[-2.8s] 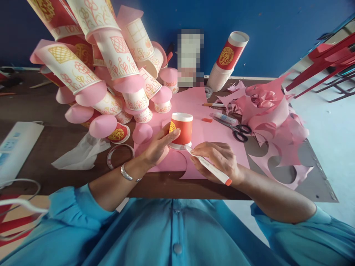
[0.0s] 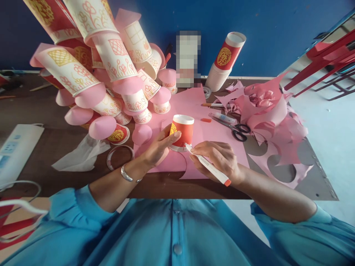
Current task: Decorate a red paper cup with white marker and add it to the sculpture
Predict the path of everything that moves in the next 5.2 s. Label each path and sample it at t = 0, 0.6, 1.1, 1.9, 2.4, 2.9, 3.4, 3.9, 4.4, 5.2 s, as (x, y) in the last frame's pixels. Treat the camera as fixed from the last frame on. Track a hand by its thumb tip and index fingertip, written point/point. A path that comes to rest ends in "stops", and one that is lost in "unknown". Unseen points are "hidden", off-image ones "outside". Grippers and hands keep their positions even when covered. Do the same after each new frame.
left hand: (182, 131)/(187, 128) (180, 130)/(185, 128) (180, 131)/(186, 127) (180, 129)/(185, 128) (176, 125)/(178, 125) (179, 130)/(184, 125) (177, 129)/(183, 125) (178, 129)/(185, 124) (178, 129)/(184, 127) (176, 130)/(183, 122)
right hand: (192, 154)/(191, 155) (193, 152)/(193, 156) (194, 152)/(194, 157) (192, 154)/(193, 159) (195, 159)/(193, 159) (189, 164)/(188, 163) (194, 155)/(194, 157) stops

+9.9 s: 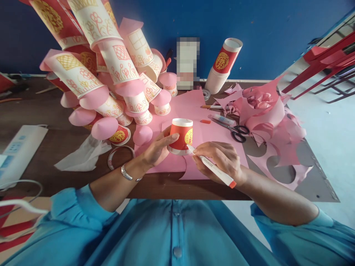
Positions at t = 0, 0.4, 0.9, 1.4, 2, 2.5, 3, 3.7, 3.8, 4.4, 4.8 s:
red paper cup with gold emblem: (181, 136) (181, 136) (181, 135) (180, 135) (180, 135) (180, 135) (178, 131) (184, 136) (187, 133) (183, 129) (184, 128)
white marker with red end: (212, 166) (213, 167) (213, 168) (213, 168) (212, 169) (212, 170) (216, 137) (211, 130) (213, 130) (230, 164) (216, 163)
left hand: (180, 134)/(188, 127) (179, 133)/(188, 126) (179, 133)/(187, 124) (179, 132)/(187, 125) (179, 132)/(187, 124) (179, 132)/(187, 123) (173, 125)/(177, 124) (176, 130)/(185, 124) (180, 137)/(185, 123) (190, 147)/(185, 125) (190, 148)/(185, 125)
right hand: (195, 154)/(196, 159) (196, 152)/(196, 157) (195, 153)/(196, 160) (197, 153)/(197, 159) (195, 154)/(196, 160) (193, 155)/(195, 161) (197, 143)/(198, 129) (186, 153)/(198, 126) (186, 149)/(199, 125) (207, 152)/(205, 138) (196, 154)/(200, 155)

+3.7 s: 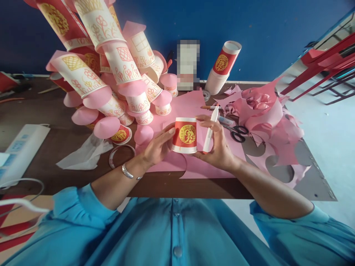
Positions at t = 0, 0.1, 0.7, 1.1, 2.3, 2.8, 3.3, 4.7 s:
red paper cup with gold emblem: (185, 135) (187, 132) (184, 128) (185, 127) (185, 128) (186, 129) stops
white marker with red end: (211, 129) (213, 129) (230, 161) (216, 161) (215, 164) stops
left hand: (177, 129)/(186, 124) (181, 136)/(186, 123) (191, 146)/(186, 125) (191, 147)/(185, 125) (193, 149)/(185, 127) (194, 150)/(187, 125) stops
right hand: (187, 151)/(199, 125) (187, 148)/(199, 124) (207, 150)/(206, 136) (197, 152)/(200, 153) (199, 154)/(200, 157) (199, 151)/(201, 155) (199, 151)/(200, 153) (198, 154)/(200, 157)

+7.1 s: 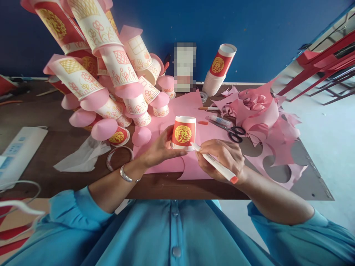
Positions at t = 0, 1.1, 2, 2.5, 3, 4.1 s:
white marker with red end: (215, 164) (213, 164) (209, 131) (204, 135) (213, 138) (210, 166)
left hand: (189, 153)/(184, 130) (189, 153)/(183, 128) (184, 148)/(184, 123) (190, 156)/(195, 133) (186, 153)/(187, 130) (188, 152)/(184, 130)
right hand: (197, 151)/(200, 156) (198, 152)/(200, 158) (189, 149)/(199, 122) (184, 153)/(195, 124) (191, 151)/(203, 126) (196, 156)/(196, 158)

